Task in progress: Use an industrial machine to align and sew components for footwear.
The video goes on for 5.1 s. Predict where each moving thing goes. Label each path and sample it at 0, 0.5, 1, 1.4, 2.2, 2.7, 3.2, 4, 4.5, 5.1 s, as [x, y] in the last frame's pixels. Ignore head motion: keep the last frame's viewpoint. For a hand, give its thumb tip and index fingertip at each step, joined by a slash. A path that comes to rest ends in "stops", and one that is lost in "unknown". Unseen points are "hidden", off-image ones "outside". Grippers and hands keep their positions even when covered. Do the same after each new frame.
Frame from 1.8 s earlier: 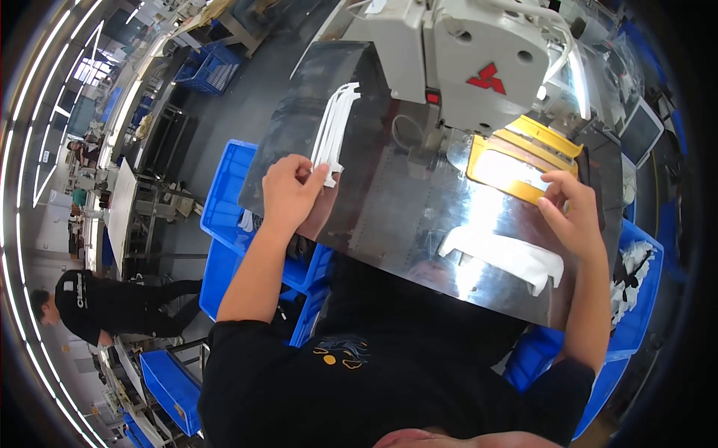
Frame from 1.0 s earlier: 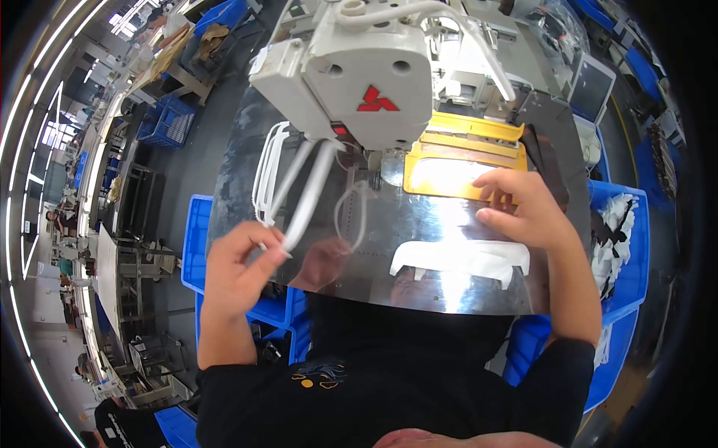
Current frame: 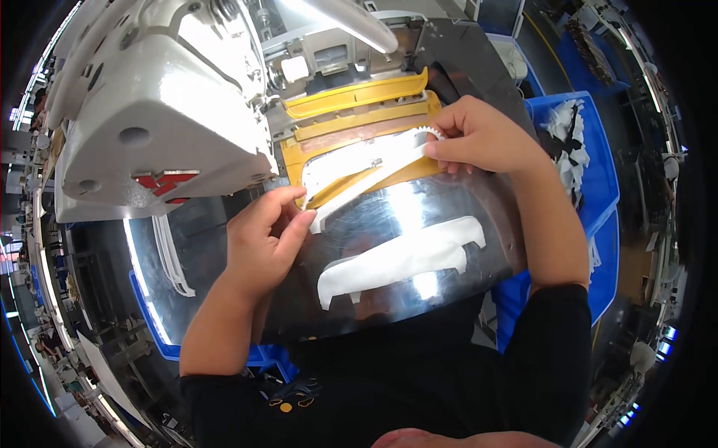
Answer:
thin white notched strip: [372, 174] [369, 145] [373, 152] [374, 152] [371, 153] [370, 156] [375, 153] hidden hidden hidden
wide white lining piece: [398, 252] [398, 252] [398, 252] [398, 252] [400, 254] [388, 269] [366, 266] [375, 150] stops
left hand: [311, 217]/[305, 194] [328, 238]/[319, 189] [324, 232]/[313, 184] [318, 231]/[308, 187] [340, 287]/[321, 276] [331, 259]/[319, 255] [327, 261]/[315, 258] [302, 209]/[304, 183] [304, 218]/[303, 192] [312, 230]/[308, 195]
right hand: [425, 154]/[438, 163] [424, 142]/[442, 152] [428, 143]/[462, 141] [429, 152]/[458, 141] [424, 132]/[449, 136] [413, 151]/[439, 154] [390, 290]/[332, 232] [425, 128]/[435, 136] [425, 131]/[432, 135] [428, 135]/[442, 137]

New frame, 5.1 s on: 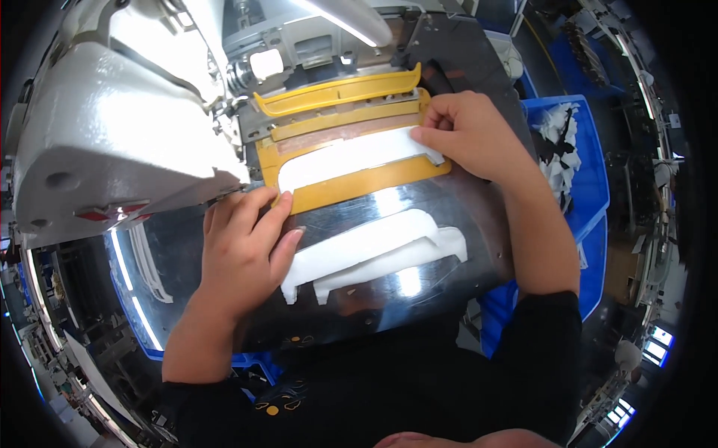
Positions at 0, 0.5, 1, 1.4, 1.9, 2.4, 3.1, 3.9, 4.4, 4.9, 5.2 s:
black shoe panel: [436, 78] [436, 78] [436, 78] [436, 78] [478, 108] [316, 169] [321, 165] [356, 156] [362, 154] [359, 154] [353, 155]
left hand: [290, 235]/[285, 198] [282, 234]/[284, 194] [283, 234]/[286, 190] [281, 234]/[280, 198] [288, 230]/[288, 215] [267, 219]/[273, 202] [293, 228]/[296, 195] [289, 226]/[290, 196] [285, 229]/[285, 199] stops
right hand: [417, 135]/[431, 137] [418, 141]/[440, 141] [450, 157]/[426, 147] [448, 122]/[452, 104] [485, 93]/[479, 86] [343, 153]/[344, 144] [336, 154]/[346, 145] [410, 146]/[433, 146] [416, 149]/[444, 149] [452, 172]/[431, 156] [463, 185]/[436, 164]

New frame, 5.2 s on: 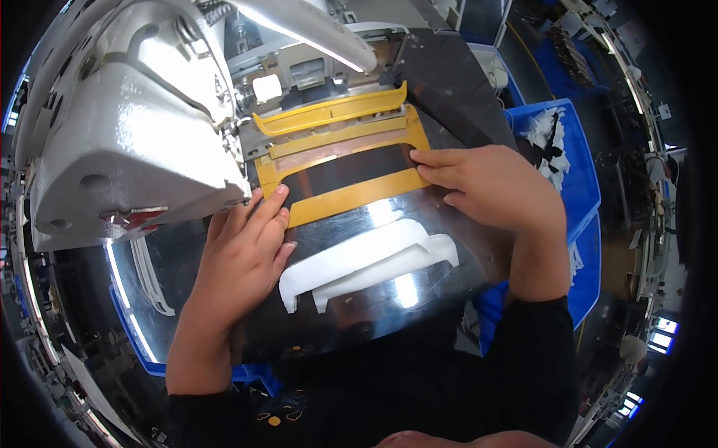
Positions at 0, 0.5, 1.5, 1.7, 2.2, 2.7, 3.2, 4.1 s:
yellow hinged sewing template: [342, 160] [342, 160] [348, 177] [321, 183] [296, 192] [294, 190] [308, 188] [327, 146]
left hand: [285, 244]/[281, 215] [290, 250]/[294, 228] [305, 258]/[302, 234] [313, 264]/[307, 222] [315, 268]/[294, 215] [304, 272]/[290, 216] [323, 276]/[313, 215] [334, 281]/[313, 220]
right hand: [454, 195]/[427, 176] [426, 142]/[423, 132] [410, 188]/[408, 176] [403, 205]/[390, 188] [389, 224]/[363, 200] [381, 225]/[358, 203] [368, 233]/[345, 203] [370, 200]/[359, 159]

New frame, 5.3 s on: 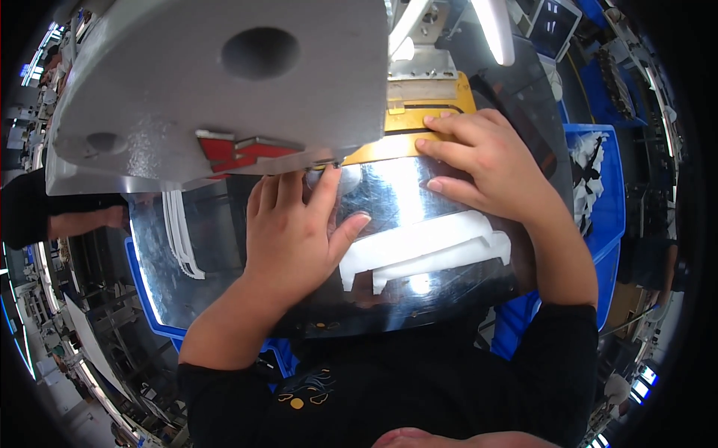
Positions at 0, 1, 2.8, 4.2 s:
yellow hinged sewing template: [393, 132] [367, 142] [255, 175] [301, 182]
left hand: [355, 221]/[329, 166] [342, 224]/[332, 161] [331, 214]/[303, 153] [357, 252]/[337, 189]
right hand: [435, 183]/[428, 145] [423, 193]/[409, 156] unknown

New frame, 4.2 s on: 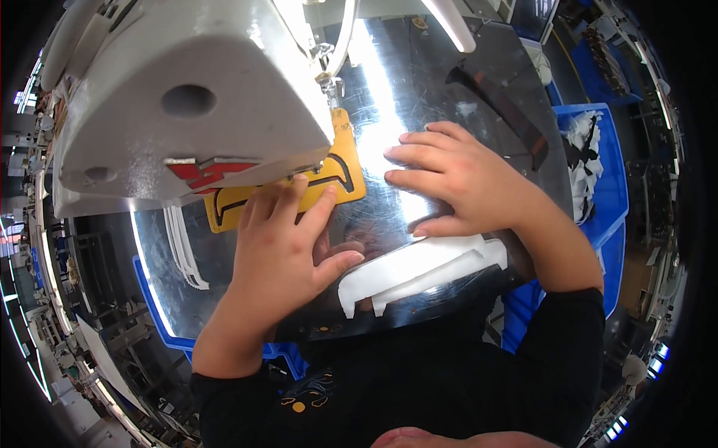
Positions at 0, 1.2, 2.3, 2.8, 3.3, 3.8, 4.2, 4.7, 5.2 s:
black shoe panel: hidden hidden [400, 152] [395, 155] [409, 213] [399, 221] [403, 225] [379, 223] [132, 297]
yellow hinged sewing template: [292, 190] [330, 175] [402, 141] stops
left hand: [352, 253]/[327, 193] [367, 251]/[345, 207] [360, 244]/[331, 203] [359, 237]/[330, 200] [339, 246]/[326, 236] [331, 263]/[324, 273] [334, 280]/[322, 280] [300, 230]/[299, 234] [133, 333]/[141, 329]
right hand: [420, 227]/[394, 175] [423, 176]/[427, 153] [451, 186]/[461, 178] [428, 178]/[442, 164] [460, 200]/[471, 194] [451, 197]/[460, 175] [454, 196]/[464, 176] [458, 190]/[465, 176] [457, 163]/[460, 159]

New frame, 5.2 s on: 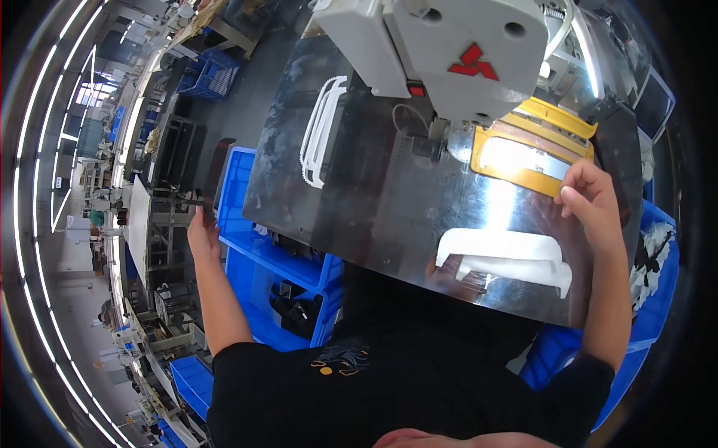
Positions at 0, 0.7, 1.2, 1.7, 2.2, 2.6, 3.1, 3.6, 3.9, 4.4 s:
thin white notched strip: [323, 129] [322, 131] [394, 191] [534, 211] [533, 160] [534, 160] [533, 163] [532, 165] [532, 165] [522, 157]
left hand: [196, 206]/[205, 207] [292, 166]/[287, 168] [333, 216]/[341, 208] [467, 210]/[484, 212] [467, 188]/[478, 161] stops
right hand: [563, 191]/[565, 191] [551, 191]/[556, 193] [546, 204]/[550, 197] [555, 242]/[546, 207] [567, 182]/[575, 199] [569, 179]/[583, 195] [566, 185]/[590, 187] [567, 190]/[590, 191] [570, 190]/[591, 191] [540, 195]/[540, 177]

